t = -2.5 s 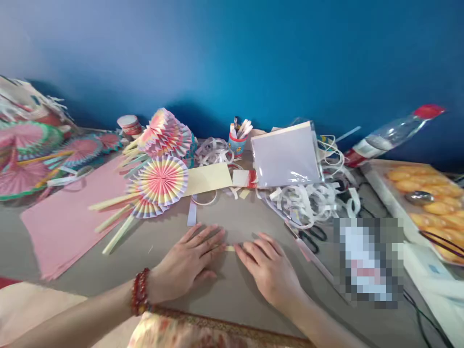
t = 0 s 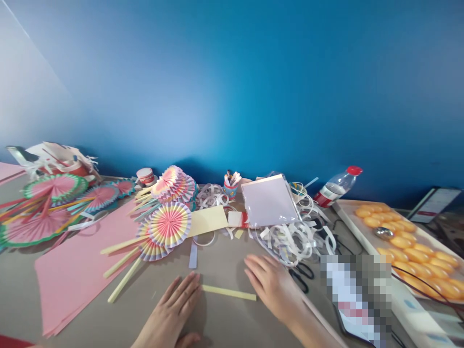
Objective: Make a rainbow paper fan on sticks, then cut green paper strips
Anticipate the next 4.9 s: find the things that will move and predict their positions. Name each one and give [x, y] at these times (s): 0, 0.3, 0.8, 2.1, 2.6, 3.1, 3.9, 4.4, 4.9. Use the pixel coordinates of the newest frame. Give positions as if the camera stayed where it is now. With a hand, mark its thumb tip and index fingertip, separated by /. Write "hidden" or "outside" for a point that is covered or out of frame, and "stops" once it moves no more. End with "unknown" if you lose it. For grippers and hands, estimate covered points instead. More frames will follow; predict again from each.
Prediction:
narrow folded yellow paper stick: [224, 292] [231, 295] hidden [228, 251] stops
wide yellow paper strip: [206, 220] [205, 219] [243, 245] [227, 289] [228, 286] [228, 287] [228, 285] [229, 286] [231, 288]
left hand: [199, 332]/[206, 286] [209, 346]/[223, 301] [217, 273]/[220, 248] [224, 343]/[236, 308] outside/[235, 303] outside/[235, 301] outside/[235, 296] stops
right hand: [252, 267]/[243, 261] [217, 223]/[210, 218] [277, 266]/[264, 249] [251, 288]/[242, 284] [252, 288]/[240, 278] [250, 286]/[241, 275] [253, 283]/[248, 265] [255, 289]/[243, 274] [274, 325]/[261, 303]

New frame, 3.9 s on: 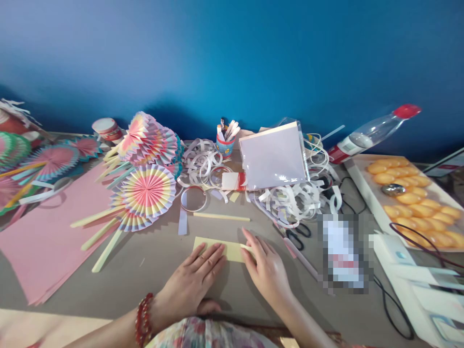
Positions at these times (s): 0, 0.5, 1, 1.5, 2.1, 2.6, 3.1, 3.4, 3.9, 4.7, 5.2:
wide yellow paper strip: [221, 249] [222, 250] [225, 251] [226, 252] [227, 259] [226, 257] [222, 251] [225, 250] [221, 250] [221, 245] [221, 245]
left hand: [222, 312]/[228, 259] [222, 314]/[228, 258] [222, 312]/[229, 259] [193, 291]/[198, 253] [210, 265]/[218, 248] [208, 254]/[212, 256] [208, 247]/[209, 250] [211, 252]/[212, 255] [202, 255]/[202, 258] [219, 320]/[225, 267] [217, 322]/[226, 269]
right hand: [247, 247]/[243, 231] [249, 253]/[237, 240] [266, 281]/[255, 263] [264, 282]/[253, 265] [244, 262]/[240, 245] [242, 257]/[236, 251] [243, 260]/[233, 252] [243, 261]/[240, 269] [247, 261]/[241, 264] [245, 254]/[242, 261] [244, 252]/[243, 259]

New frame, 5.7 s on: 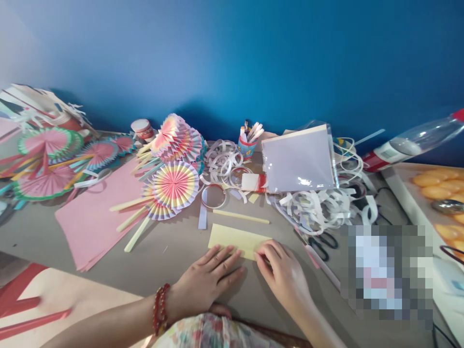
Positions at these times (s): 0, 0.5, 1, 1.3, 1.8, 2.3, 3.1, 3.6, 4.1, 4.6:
wide yellow paper strip: [239, 242] [240, 242] [239, 242] [239, 242] [239, 243] [240, 243] [240, 244] [241, 244] [244, 258] [253, 263]
left hand: [231, 317]/[244, 268] [231, 314]/[244, 267] [231, 314]/[245, 266] [230, 319]/[244, 267] [231, 319]/[245, 268] [229, 315]/[246, 268] [231, 325]/[247, 270] [213, 293]/[218, 250] [204, 278]/[217, 252] [201, 259]/[210, 244]
right hand: [261, 254]/[261, 261] [261, 253]/[261, 260] [260, 252]/[262, 260] [260, 253]/[261, 260] [263, 252]/[261, 259] [266, 255]/[259, 257] [278, 282]/[268, 261] [261, 274]/[249, 257] [262, 253]/[256, 233] [272, 268]/[257, 261]

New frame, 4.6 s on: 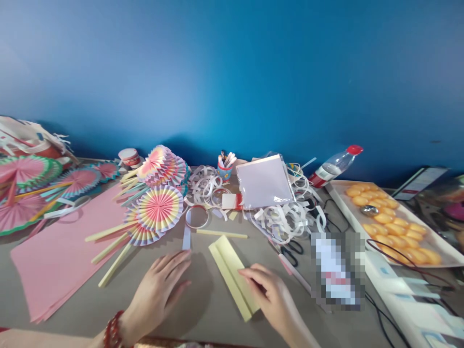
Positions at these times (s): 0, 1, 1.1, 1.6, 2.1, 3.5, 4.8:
wide yellow paper strip: [235, 276] [228, 274] [226, 272] [224, 270] [220, 269] stops
left hand: [185, 281]/[194, 263] [216, 286]/[214, 280] [211, 278]/[211, 281] [207, 272]/[210, 272] [216, 340]/[225, 288] [214, 347]/[225, 289] outside/[224, 289]
right hand: [252, 278]/[239, 274] [246, 282]/[237, 281] [244, 284]/[237, 282] [243, 275]/[246, 284] [244, 273]/[245, 281] [245, 273]/[247, 279] [253, 281]/[240, 276]

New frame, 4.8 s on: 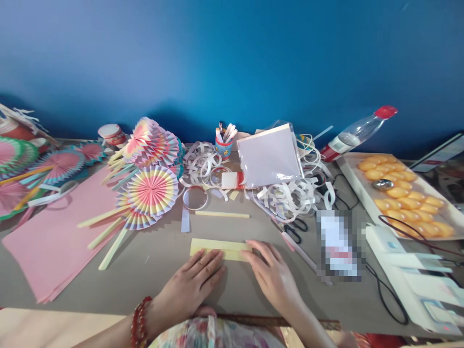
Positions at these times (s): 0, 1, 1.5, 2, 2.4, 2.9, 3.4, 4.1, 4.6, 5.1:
wide yellow paper strip: [221, 249] [223, 250] [222, 251] [233, 251] [233, 251] [228, 252] [228, 251] [230, 252] [236, 252] [238, 252]
left hand: [216, 319]/[225, 268] [225, 307]/[224, 258] [185, 286]/[190, 256] [216, 302]/[224, 260] [214, 297]/[223, 257] [211, 264]/[218, 255] [207, 253]/[208, 256] [206, 252]/[206, 255] [225, 256]/[224, 259] [222, 251]/[221, 256]
right hand: [255, 259]/[242, 255] [254, 264]/[238, 263] [262, 264]/[242, 262] [265, 264]/[247, 260] [291, 268]/[272, 261] [243, 263]/[242, 261] [251, 259]/[250, 264] [255, 255]/[256, 262] [255, 257]/[251, 261] [257, 255]/[259, 261]

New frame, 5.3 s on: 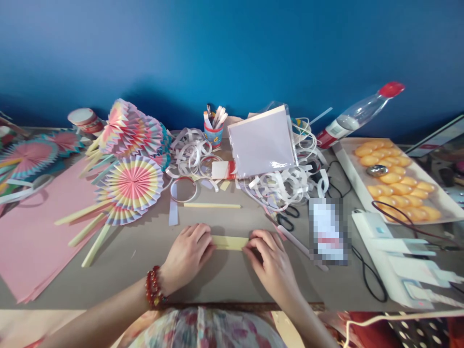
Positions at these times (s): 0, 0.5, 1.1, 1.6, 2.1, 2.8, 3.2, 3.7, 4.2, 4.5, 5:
wide yellow paper strip: [228, 243] [229, 242] [229, 242] [229, 243] [224, 242] [213, 241] [212, 242] [214, 241] [216, 242] [215, 242] [222, 242]
left hand: [211, 242]/[210, 247] [212, 242]/[209, 247] [211, 241]/[209, 247] [211, 241]/[210, 245] [212, 242]/[208, 246] [191, 241]/[190, 245] [189, 241]/[188, 244] [179, 246]/[197, 239] [183, 253]/[206, 246] [169, 264]/[188, 248] [208, 304]/[220, 245]
right hand: [249, 247]/[249, 252] [251, 247]/[251, 251] [250, 248]/[252, 248] [252, 248]/[248, 247] [239, 253]/[225, 249] [245, 250]/[225, 249] [247, 251]/[225, 249] [246, 251]/[226, 249] [246, 252]/[227, 249] [248, 252]/[226, 249] [244, 253]/[225, 250]

